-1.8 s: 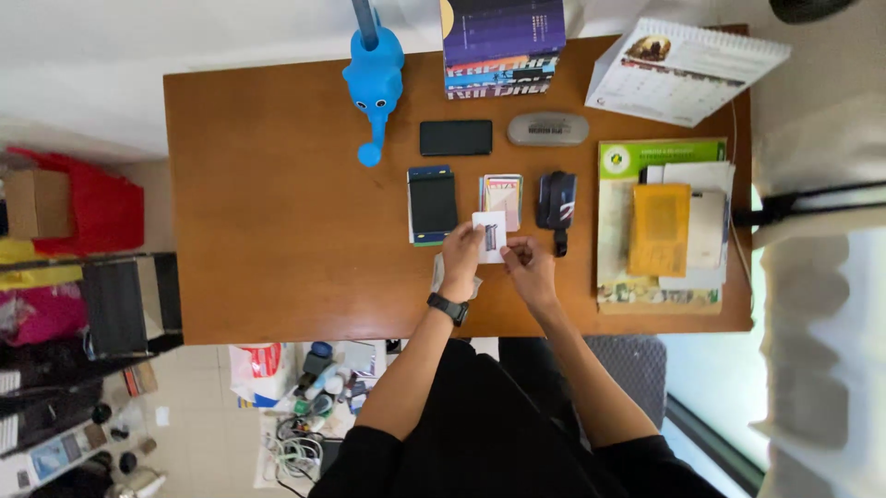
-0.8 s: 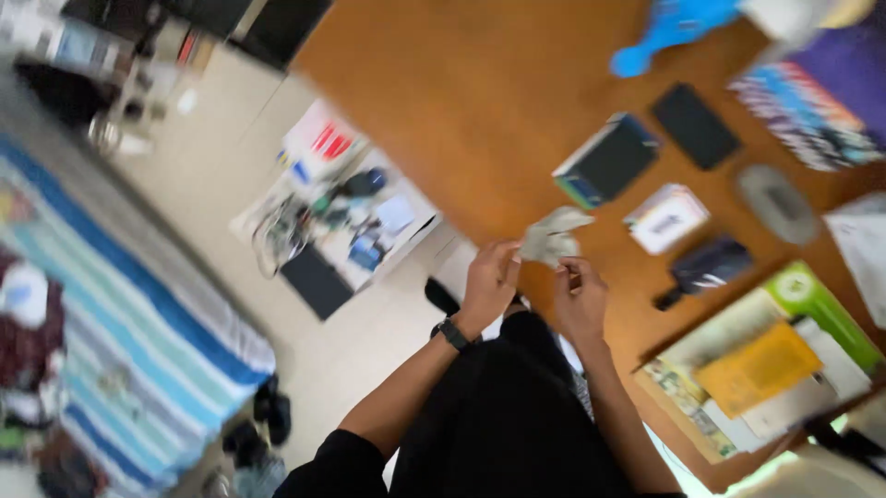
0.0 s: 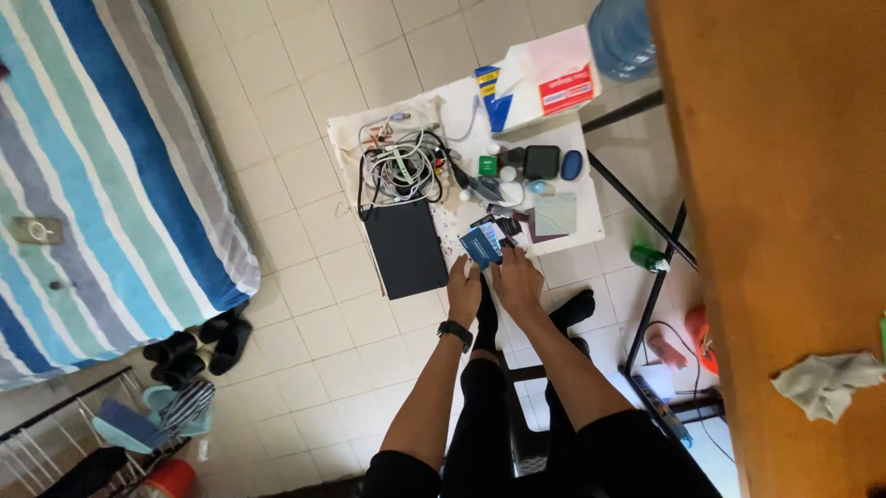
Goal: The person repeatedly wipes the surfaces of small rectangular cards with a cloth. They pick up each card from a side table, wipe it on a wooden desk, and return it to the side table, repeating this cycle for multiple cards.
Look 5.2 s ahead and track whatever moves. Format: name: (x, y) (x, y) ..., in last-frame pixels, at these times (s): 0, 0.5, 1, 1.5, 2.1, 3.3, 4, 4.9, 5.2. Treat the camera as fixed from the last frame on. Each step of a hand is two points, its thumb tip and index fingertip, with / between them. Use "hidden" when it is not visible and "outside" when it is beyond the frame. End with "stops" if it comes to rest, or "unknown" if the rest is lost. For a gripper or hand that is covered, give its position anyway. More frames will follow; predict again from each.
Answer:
blue card with white text: (479, 246) (476, 239) (491, 246) (648, 344) (796, 389) outside outside outside outside
small gray cloth: (826, 383) (826, 383) (826, 383) (826, 383) (883, 409) outside outside outside (851, 381)
left hand: (475, 263)/(465, 254) (476, 255)/(470, 240) (470, 257)/(462, 245) (655, 320)/(665, 310) (823, 371)/(816, 356) outside outside outside outside
right hand: (495, 265)/(502, 254) (484, 255)/(494, 238) (495, 254)/(506, 248) (651, 355)/(657, 349) (885, 423)/outside outside outside outside outside

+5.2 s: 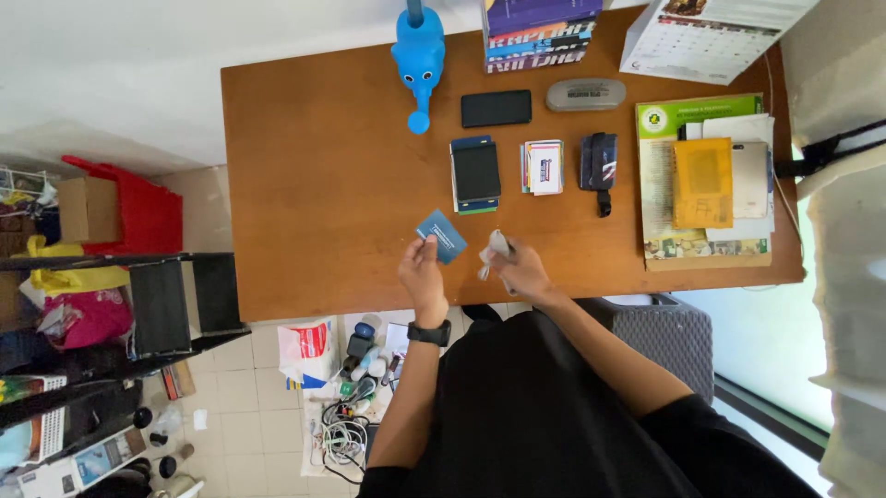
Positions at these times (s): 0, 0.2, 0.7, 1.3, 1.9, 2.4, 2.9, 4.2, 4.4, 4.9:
blue card with white text: (442, 237) (465, 240) (547, 186) (549, 168) stops
holographic card with bold text: (407, 388) (407, 388) (407, 388) (407, 388) (407, 388) (407, 388) (407, 389) (440, 358) (458, 331) (465, 265)
small gray cloth: (494, 255) (485, 253) (485, 253) (485, 253) (485, 253) (485, 253) (485, 253) (485, 253) (486, 246) (479, 267)
left hand: (435, 238)/(432, 240) (457, 235)/(455, 235) (533, 180)/(528, 176) (543, 182)/(528, 167) (478, 350)/(469, 339) (441, 415)/(430, 412) (439, 396)/(418, 392) (428, 355)/(430, 342) (446, 324)/(448, 313) (457, 258)/(470, 249)
right hand: (488, 255)/(492, 250) (504, 244)/(505, 238) (560, 196)/(560, 192) (568, 180)/(564, 177) (497, 314)/(492, 313) (445, 389)/(446, 385) (416, 389)/(414, 378) (465, 291)/(459, 269) (493, 262)/(474, 250) (493, 282)/(478, 281)

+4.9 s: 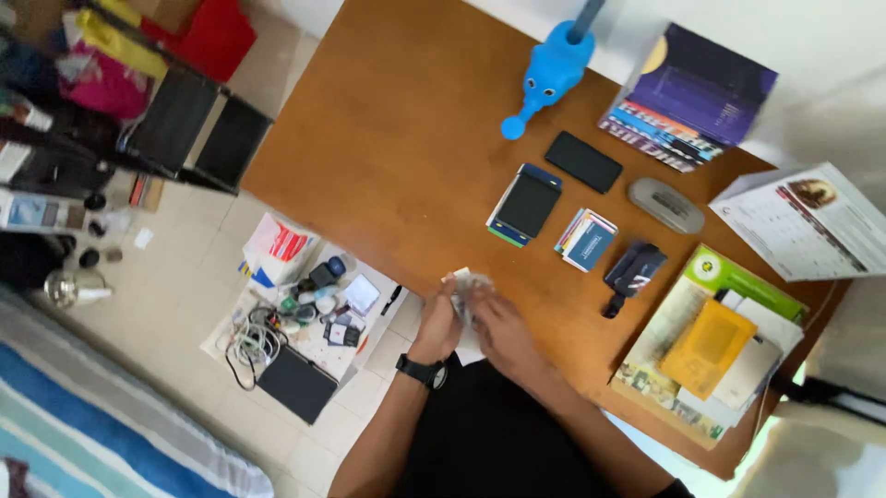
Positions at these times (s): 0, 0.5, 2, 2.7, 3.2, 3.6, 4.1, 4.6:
holographic card with bold text: (458, 281) (463, 281) (516, 268) (503, 267) (479, 253) (466, 252) (568, 267) (576, 243)
small gray cloth: (469, 293) (508, 275) (547, 292) (527, 286) (510, 255) (480, 279) (491, 277) (491, 277)
left hand: (456, 272)/(472, 271) (459, 263)/(465, 260) (511, 245)/(504, 247) (508, 257)/(500, 248) (476, 255)/(469, 243) (464, 246)/(455, 240) (547, 270)/(542, 255) (573, 259)/(577, 229)
right hand: (472, 315)/(461, 305) (513, 286)/(512, 267) (555, 285)/(563, 264) (526, 287)/(535, 260) (509, 285)/(498, 260) (486, 280)/(494, 265) (569, 276)/(578, 273) (579, 251)/(591, 246)

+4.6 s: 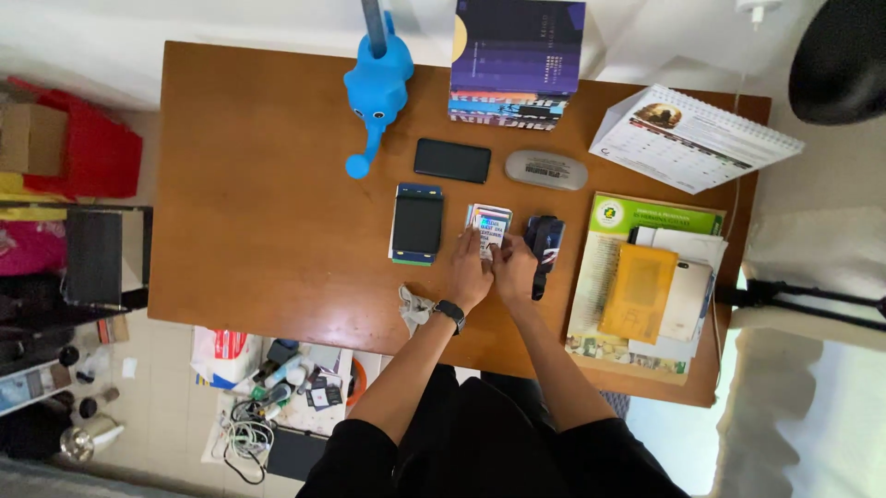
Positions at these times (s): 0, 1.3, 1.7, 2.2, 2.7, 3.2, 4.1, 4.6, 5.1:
black-and-white card: (324, 397) (324, 397) (324, 397) (321, 401) (312, 409) (329, 408) (343, 368) (353, 339) (369, 314)
small gray cloth: (415, 308) (415, 308) (415, 308) (415, 308) (415, 308) (415, 308) (393, 332) (376, 318) (367, 329)
left hand: (486, 260)/(479, 228) (348, 436)/(338, 428) (352, 422)/(330, 410) (340, 424)/(322, 413) (315, 423)/(317, 414) (315, 400)/(326, 389) (354, 321)/(396, 313) (343, 316)/(361, 322) (365, 321)/(402, 303)
right hand: (494, 245)/(503, 234) (349, 414)/(349, 406) (337, 407)/(333, 390) (326, 400)/(332, 397) (317, 406)/(324, 407) (371, 357)/(364, 347) (394, 374)/(368, 352) (386, 346)/(359, 322) (361, 375)/(348, 337)

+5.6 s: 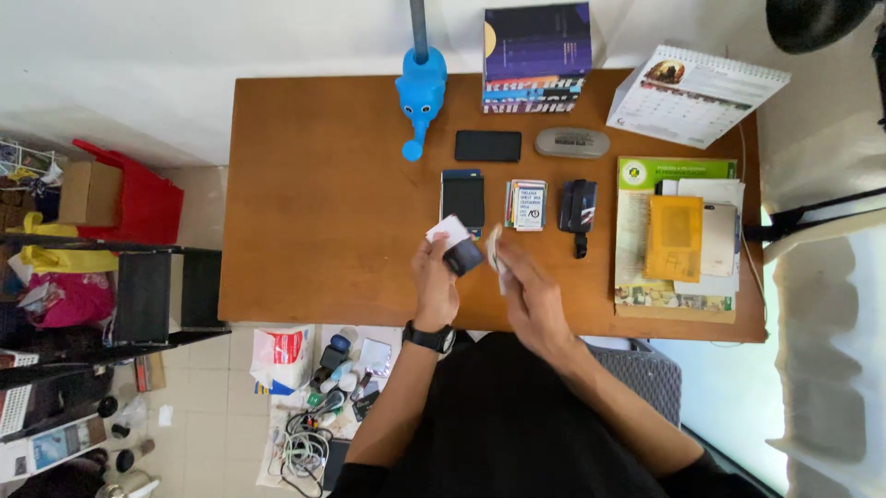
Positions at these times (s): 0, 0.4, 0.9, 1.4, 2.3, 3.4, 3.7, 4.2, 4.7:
black-and-white card: (454, 245) (459, 265) (424, 264) (496, 257) (527, 205) stops
black card with white lettering: (367, 404) (367, 404) (367, 404) (367, 404) (367, 404) (367, 404) (375, 411) (364, 417) (399, 388)
small gray cloth: (497, 257) (456, 244) (461, 272) (470, 284) stops
left hand: (444, 232)/(451, 231) (444, 249)/(450, 245) (410, 253)/(415, 250) (488, 241)/(490, 239) (510, 247)/(506, 233) (401, 426)/(383, 422) (401, 427)/(383, 421) (369, 431)/(369, 426) (391, 376)/(393, 365)
right hand: (500, 282)/(486, 262) (492, 268)/(466, 248) (472, 285)/(463, 267) (509, 263)/(513, 259) (534, 240)/(534, 235) (383, 408)/(376, 395) (389, 406)/(380, 395) (374, 415)/(375, 411) (441, 330)/(439, 322)

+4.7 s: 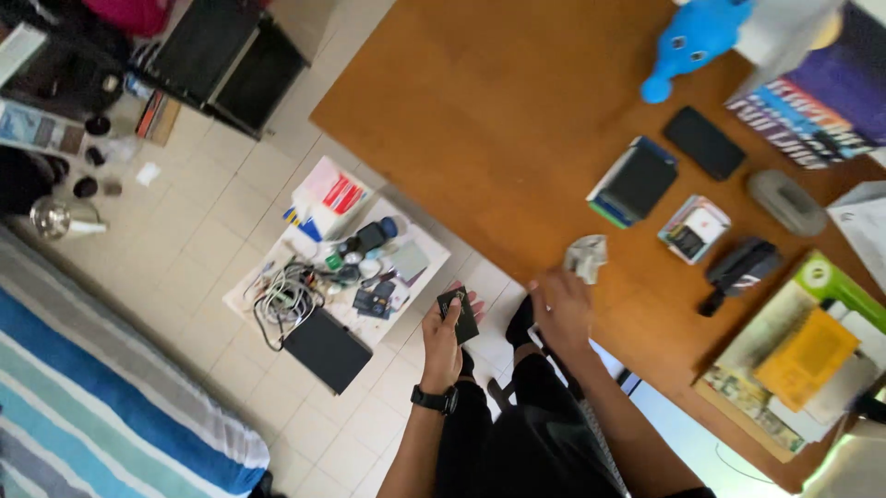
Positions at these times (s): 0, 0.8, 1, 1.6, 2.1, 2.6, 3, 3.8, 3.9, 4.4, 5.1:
black card with white lettering: (458, 314) (624, 256) (653, 247) (646, 232) (661, 231) (663, 264) (673, 255) (632, 261) (642, 255) (643, 238) (621, 211)
small gray cloth: (586, 257) (609, 255) (624, 239) (620, 239) (653, 244) (700, 231) (727, 232) (694, 241) (713, 237) (688, 245) (671, 264)
left hand: (458, 298)/(463, 288) (603, 236)/(631, 245) (634, 228)/(647, 234) (621, 208)/(641, 222) (632, 216)/(649, 222) (669, 216)/(692, 230) (683, 229)/(681, 235) (643, 232)/(651, 226) (651, 231)/(653, 233) (644, 217)/(651, 221) (618, 192)/(627, 188)
right hand: (528, 288)/(533, 279) (618, 286)/(604, 257) (627, 272)/(621, 239) (622, 274)/(618, 237) (661, 278)/(654, 243) (698, 264)/(695, 232) (736, 258)/(725, 236) (701, 275)/(700, 239) (720, 270)/(720, 229) (692, 283)/(677, 249) (665, 259)/(677, 248)

